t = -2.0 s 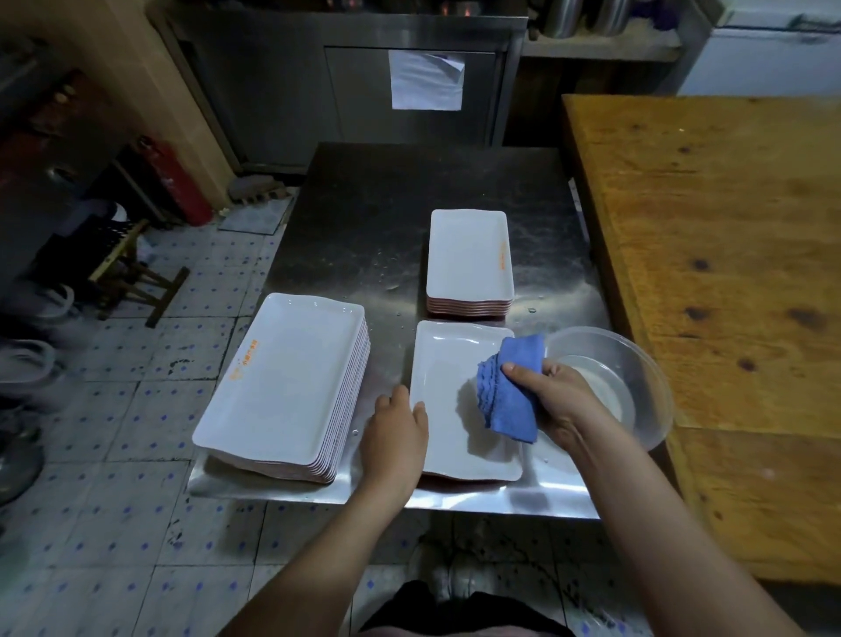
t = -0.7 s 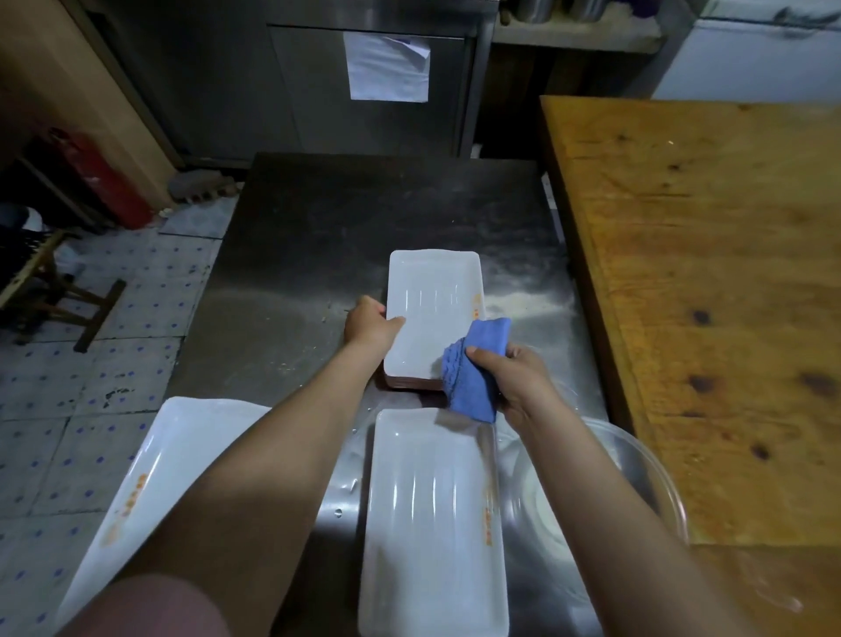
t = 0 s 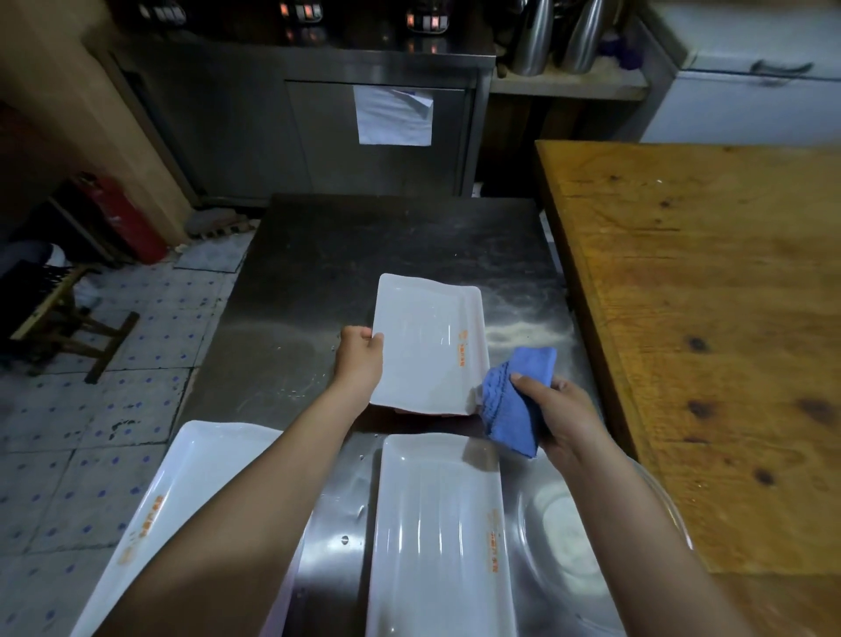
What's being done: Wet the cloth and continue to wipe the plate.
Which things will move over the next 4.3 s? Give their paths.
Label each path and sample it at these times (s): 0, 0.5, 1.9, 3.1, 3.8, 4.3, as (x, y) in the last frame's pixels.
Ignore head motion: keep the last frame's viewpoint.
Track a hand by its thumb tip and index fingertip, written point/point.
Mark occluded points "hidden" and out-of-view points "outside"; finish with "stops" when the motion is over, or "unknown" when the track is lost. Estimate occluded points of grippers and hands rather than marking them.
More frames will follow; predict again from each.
blue cloth: (516, 399) (593, 437) (718, 488) (683, 449) (416, 474) (414, 368)
white rectangular plate: (430, 345) (469, 364) (641, 392) (579, 426) (434, 434) (470, 481)
left hand: (375, 333)/(373, 335) (411, 345)/(419, 341) (565, 374)/(568, 342) (514, 402)/(527, 396) (367, 408)/(382, 386) (387, 426)/(400, 390)
right hand: (507, 375)/(511, 379) (585, 406)/(581, 401) (716, 449)/(723, 454) (687, 408)/(669, 407) (406, 444)/(431, 364) (401, 343)/(397, 271)

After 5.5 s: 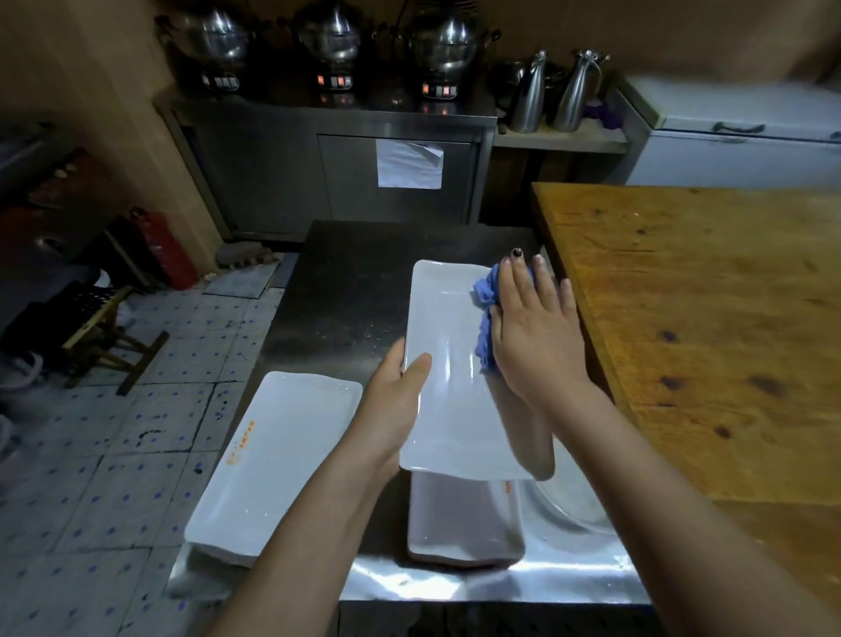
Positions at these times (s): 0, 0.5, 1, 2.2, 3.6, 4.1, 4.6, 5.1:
blue cloth: (497, 313) (491, 338) (416, 343) (457, 415) (520, 433) (516, 455) (498, 462) (492, 396)
white rectangular plate: (476, 369) (467, 378) (455, 357) (434, 384) (461, 456) (457, 460) (463, 483) (463, 483)
left hand: (427, 345)/(433, 331) (417, 348)/(423, 336) (393, 330)/(414, 319) (388, 353)/(393, 344) (415, 431)/(425, 426) (412, 446)/(414, 450) (425, 454)/(419, 451) (426, 364)/(415, 365)
right hand: (499, 299)/(509, 253) (497, 323)/(512, 282) (405, 352)/(415, 296) (452, 405)/(462, 358) (525, 409)/(541, 381) (516, 430)/(531, 408) (497, 436)/(509, 416) (494, 375)/(503, 366)

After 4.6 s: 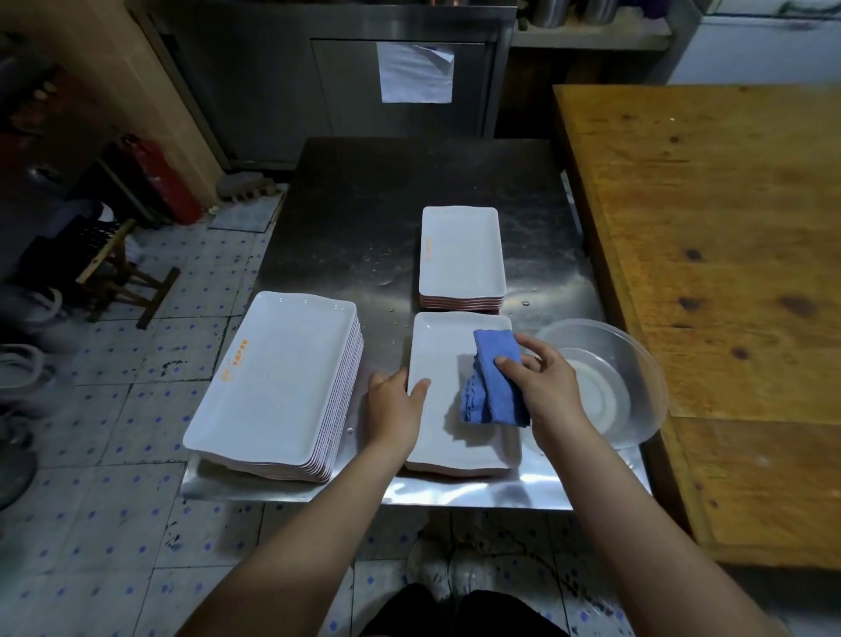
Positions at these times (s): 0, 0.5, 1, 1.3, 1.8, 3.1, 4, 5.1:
blue cloth: (495, 380) (492, 315) (488, 284) (494, 286) (522, 281) (439, 289) (434, 271) (426, 314)
white rectangular plate: (461, 251) (461, 251) (460, 252) (456, 248) (454, 241) (494, 281) (474, 289) (463, 288)
left hand: (423, 374)/(417, 372) (425, 285)/(414, 287) (429, 263)/(420, 262) (412, 248)/(414, 250) (413, 239)/(412, 244) (424, 250)/(468, 255) (412, 259)/(443, 274) (400, 254)/(432, 276)
right hand: (495, 355)/(509, 334) (495, 294)/(505, 285) (489, 264)/(502, 257) (499, 264)/(510, 259) (528, 257)/(540, 251) (436, 263)/(425, 216) (436, 258)/(431, 208) (424, 318)/(419, 258)

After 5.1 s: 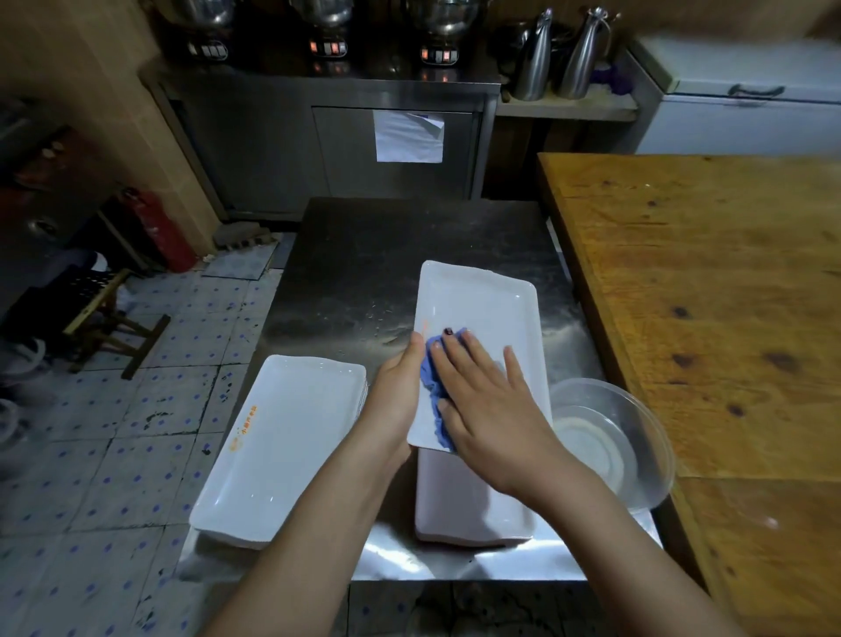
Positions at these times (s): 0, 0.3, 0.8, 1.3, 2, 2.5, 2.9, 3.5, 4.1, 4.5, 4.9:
blue cloth: (443, 385) (481, 365) (485, 357) (473, 323) (508, 370) (573, 429) (571, 456) (542, 460) (566, 443) (607, 412) (620, 410)
white rectangular plate: (478, 360) (465, 355) (466, 369) (472, 401) (484, 429) (507, 466) (485, 460) (474, 452) stops
left hand: (416, 327)/(447, 347) (402, 321)/(430, 339) (402, 328)/(429, 345) (407, 356)/(440, 383) (416, 375)/(451, 398) (444, 423)/(472, 446) (436, 435)/(444, 461) (423, 439)/(419, 441) (445, 384)/(432, 362) (504, 346)/(491, 325) (542, 328)/(521, 303)
right hand: (441, 389)/(434, 330) (482, 361)/(485, 304) (490, 354)/(502, 299) (474, 324)/(478, 275) (509, 372)/(527, 352) (573, 404)/(589, 390) (561, 432)/(572, 438) (529, 437)/(539, 443) (554, 408)/(554, 412) (598, 407)/(593, 387) (590, 394)/(600, 391)

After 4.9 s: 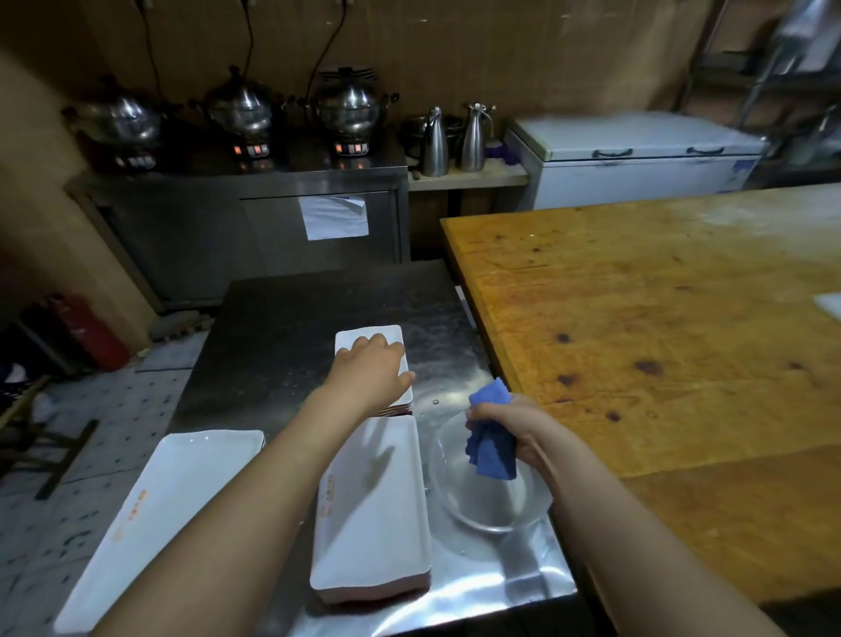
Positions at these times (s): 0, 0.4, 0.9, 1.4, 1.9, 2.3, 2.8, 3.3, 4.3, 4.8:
blue cloth: (491, 431) (499, 431) (494, 437) (498, 450) (492, 442) (489, 431) (478, 409) (479, 440) (479, 407) (501, 408)
left hand: (411, 367)/(397, 349) (427, 358)/(406, 347) (420, 340)/(397, 329) (421, 336)/(401, 323) (407, 335)/(388, 327) (400, 342)/(381, 333) (397, 345)/(379, 338) (397, 351)/(378, 346) stops
right hand: (465, 421)/(473, 417) (469, 386)/(472, 406) (471, 370)/(477, 404) (481, 405)/(470, 414) (481, 390)/(476, 410) (477, 413)/(470, 419) (462, 394)/(469, 406) (490, 424)/(487, 444) (481, 380)/(484, 408) (483, 384)/(471, 395)

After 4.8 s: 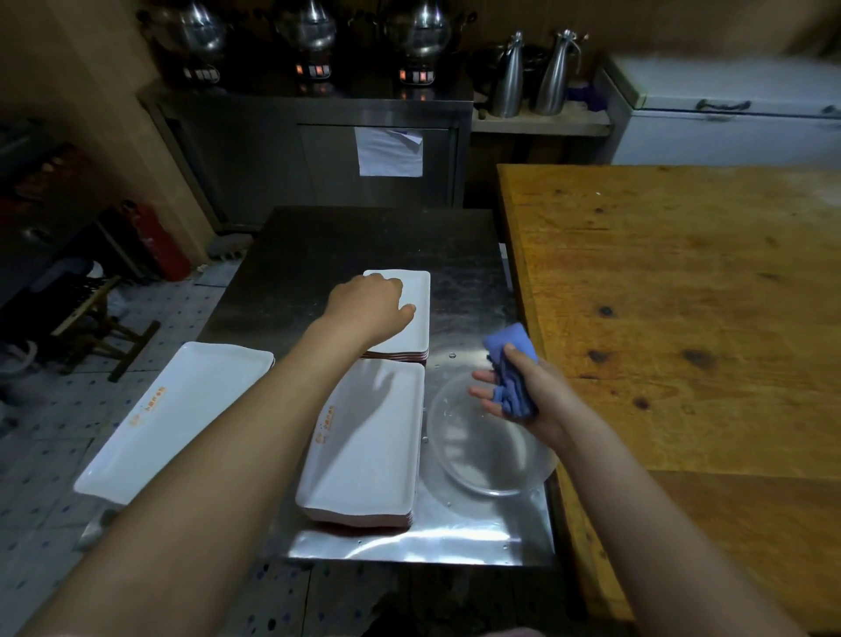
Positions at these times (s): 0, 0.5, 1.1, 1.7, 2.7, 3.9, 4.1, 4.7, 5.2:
blue cloth: (513, 372) (507, 353) (425, 315) (408, 323) (442, 335) (550, 350) (534, 344) (389, 342) (377, 283)
white rectangular plate: (397, 311) (397, 311) (397, 311) (393, 316) (380, 301) (476, 300) (464, 313) (403, 326) (407, 339)
left hand: (409, 296)/(393, 285) (409, 297)/(396, 279) (344, 279)/(350, 278) (366, 307)/(358, 309) (342, 294)/(341, 290) (435, 288)/(441, 281) (430, 296)/(436, 290) (359, 303)/(365, 303) (346, 303)/(365, 299)
right hand: (498, 344)/(483, 353) (494, 333)/(488, 354) (420, 293)/(411, 305) (402, 304)/(403, 318) (443, 319)/(434, 327) (542, 328)/(536, 341) (540, 314)/(529, 327) (391, 319)/(407, 278) (368, 267)/(373, 231)

